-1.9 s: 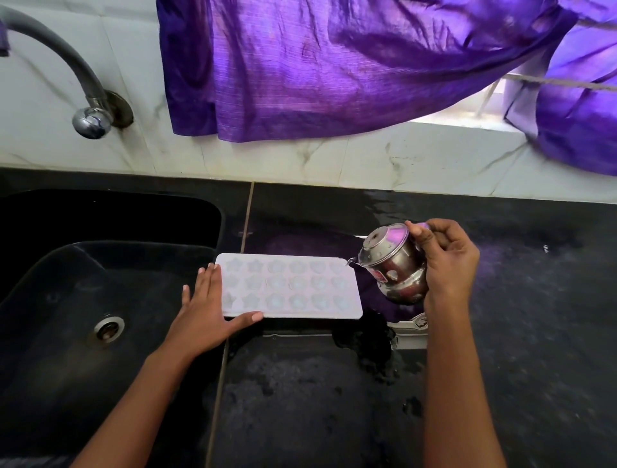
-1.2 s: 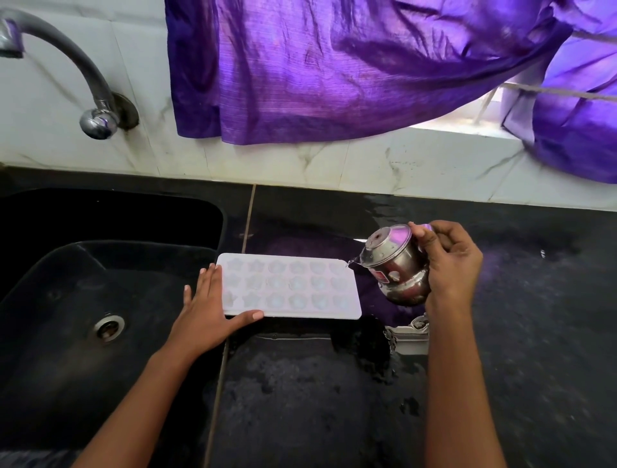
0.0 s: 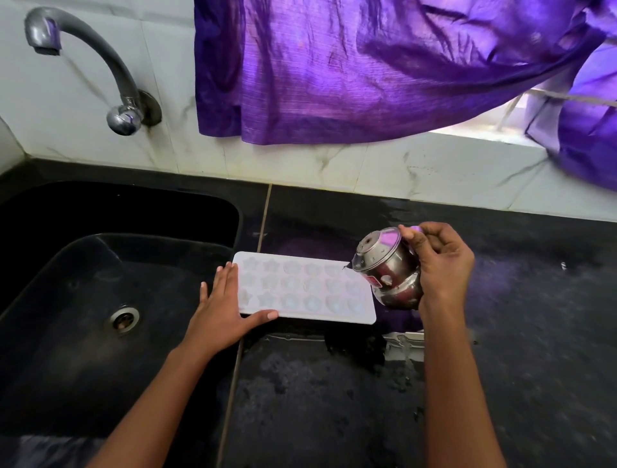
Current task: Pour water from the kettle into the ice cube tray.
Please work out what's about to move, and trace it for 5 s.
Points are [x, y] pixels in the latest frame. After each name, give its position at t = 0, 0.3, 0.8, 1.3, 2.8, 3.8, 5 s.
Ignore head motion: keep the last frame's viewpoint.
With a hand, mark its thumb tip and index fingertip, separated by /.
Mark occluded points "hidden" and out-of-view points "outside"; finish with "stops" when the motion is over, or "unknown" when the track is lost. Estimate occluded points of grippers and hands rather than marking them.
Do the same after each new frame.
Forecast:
small steel kettle: [389, 268] [391, 263] [388, 268] [365, 268] [361, 264] [340, 254] [323, 258]
right hand: [400, 227]/[414, 226] [403, 220]/[418, 221] [403, 227]/[417, 228] [377, 228]/[389, 228] [374, 223]/[386, 225] [343, 212]/[354, 209] [328, 216]/[340, 215]

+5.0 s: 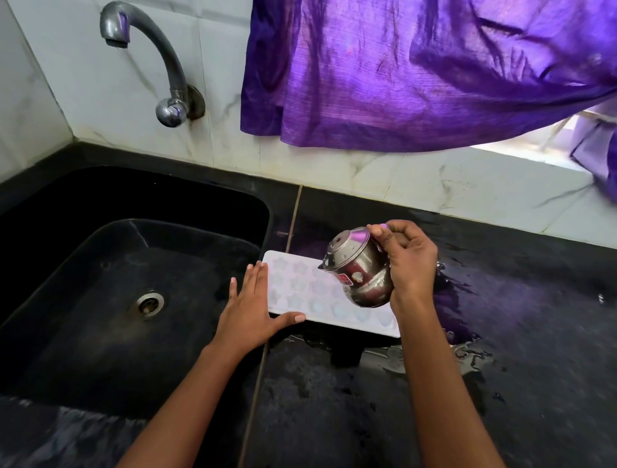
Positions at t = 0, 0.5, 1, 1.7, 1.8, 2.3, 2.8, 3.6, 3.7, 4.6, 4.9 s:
small steel kettle: [360, 266] [353, 259] [355, 251] [339, 257] [333, 257] [323, 251] [327, 245] [427, 281] [437, 288] [460, 301] [463, 300]
right hand: [369, 226]/[382, 226] [357, 217]/[368, 215] [358, 208]/[369, 206] [351, 215]/[362, 214] [341, 216]/[351, 213] [323, 209]/[334, 209] [327, 202]/[339, 200] [444, 239]/[460, 241] [454, 248]/[470, 249] [466, 260]/[485, 257] [471, 258]/[490, 255]

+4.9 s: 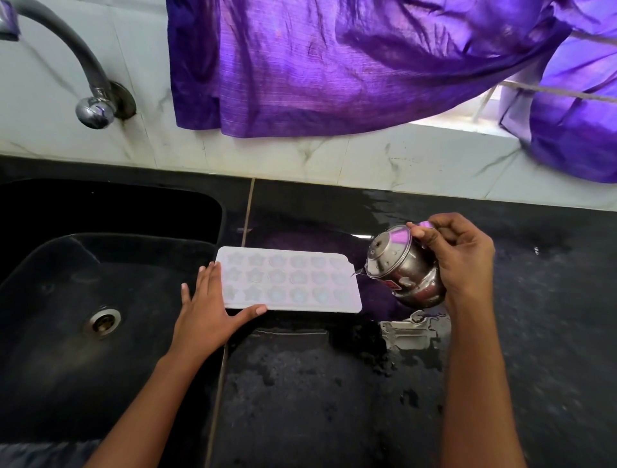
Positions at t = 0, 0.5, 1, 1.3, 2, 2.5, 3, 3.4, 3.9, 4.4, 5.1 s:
small steel kettle: [405, 266] [406, 266] [380, 268] [375, 267] [380, 262] [379, 262] [369, 263] [353, 264] [350, 259] [350, 252] [350, 260]
right hand: [408, 226]/[423, 221] [419, 224]/[433, 223] [386, 230]/[401, 225] [377, 228]/[391, 225] [379, 223]/[393, 219] [381, 223]/[396, 216] [378, 225]/[391, 221] [354, 227]/[366, 220] [347, 220]/[359, 214] [346, 212]/[359, 203] [357, 219]/[368, 214]

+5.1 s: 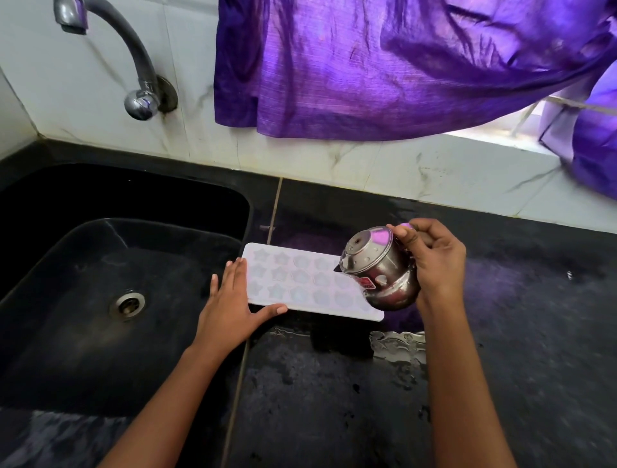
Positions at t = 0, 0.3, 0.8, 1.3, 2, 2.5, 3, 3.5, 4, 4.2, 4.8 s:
small steel kettle: [380, 267] [367, 267] [351, 262] [354, 254] [355, 255] [344, 258] [325, 256] [323, 249] [325, 242] [326, 244] [324, 249]
right hand: [390, 228]/[403, 223] [374, 229]/[387, 225] [349, 221]/[360, 218] [351, 212]/[362, 207] [354, 213]/[365, 209] [352, 217]/[362, 213] [322, 215]/[333, 212] [317, 207]/[327, 203] [318, 198]/[328, 194] [318, 200]/[328, 195] [329, 206]/[339, 202]

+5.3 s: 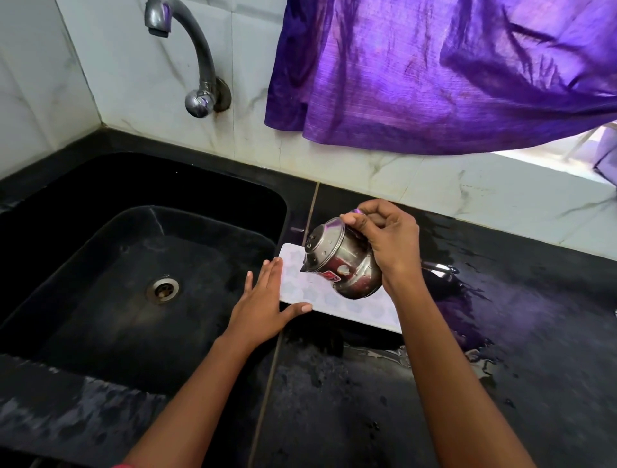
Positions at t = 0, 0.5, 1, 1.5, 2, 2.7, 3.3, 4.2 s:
small steel kettle: [342, 259] [339, 253] [342, 246] [344, 257] [352, 243] [351, 215] stops
left hand: [313, 302]/[279, 253] [311, 304]/[278, 253] [313, 303]/[279, 253] [315, 305]/[278, 254] [351, 243]/[340, 218] [353, 220]/[343, 196] [351, 226]/[317, 196] [311, 318]/[290, 239]
right hand: [340, 215]/[351, 214] [331, 211]/[341, 209] [334, 203]/[344, 200] [356, 217]/[367, 215] [391, 219]/[387, 219] [376, 211]/[374, 206] [378, 217]/[386, 208] [363, 328]/[406, 275]

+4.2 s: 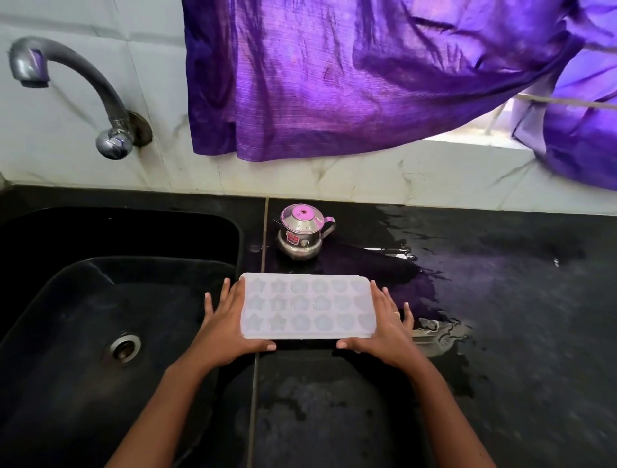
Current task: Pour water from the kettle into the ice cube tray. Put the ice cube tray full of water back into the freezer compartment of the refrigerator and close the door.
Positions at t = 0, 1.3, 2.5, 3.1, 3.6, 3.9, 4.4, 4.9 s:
white ice cube tray: [308, 306] [247, 362] outside outside hidden hidden hidden hidden
left hand: [281, 350]/[246, 269] [209, 464]/[143, 336] outside unknown
right hand: [336, 347]/[368, 277] [289, 423]/[319, 304] outside/[147, 386] outside unknown

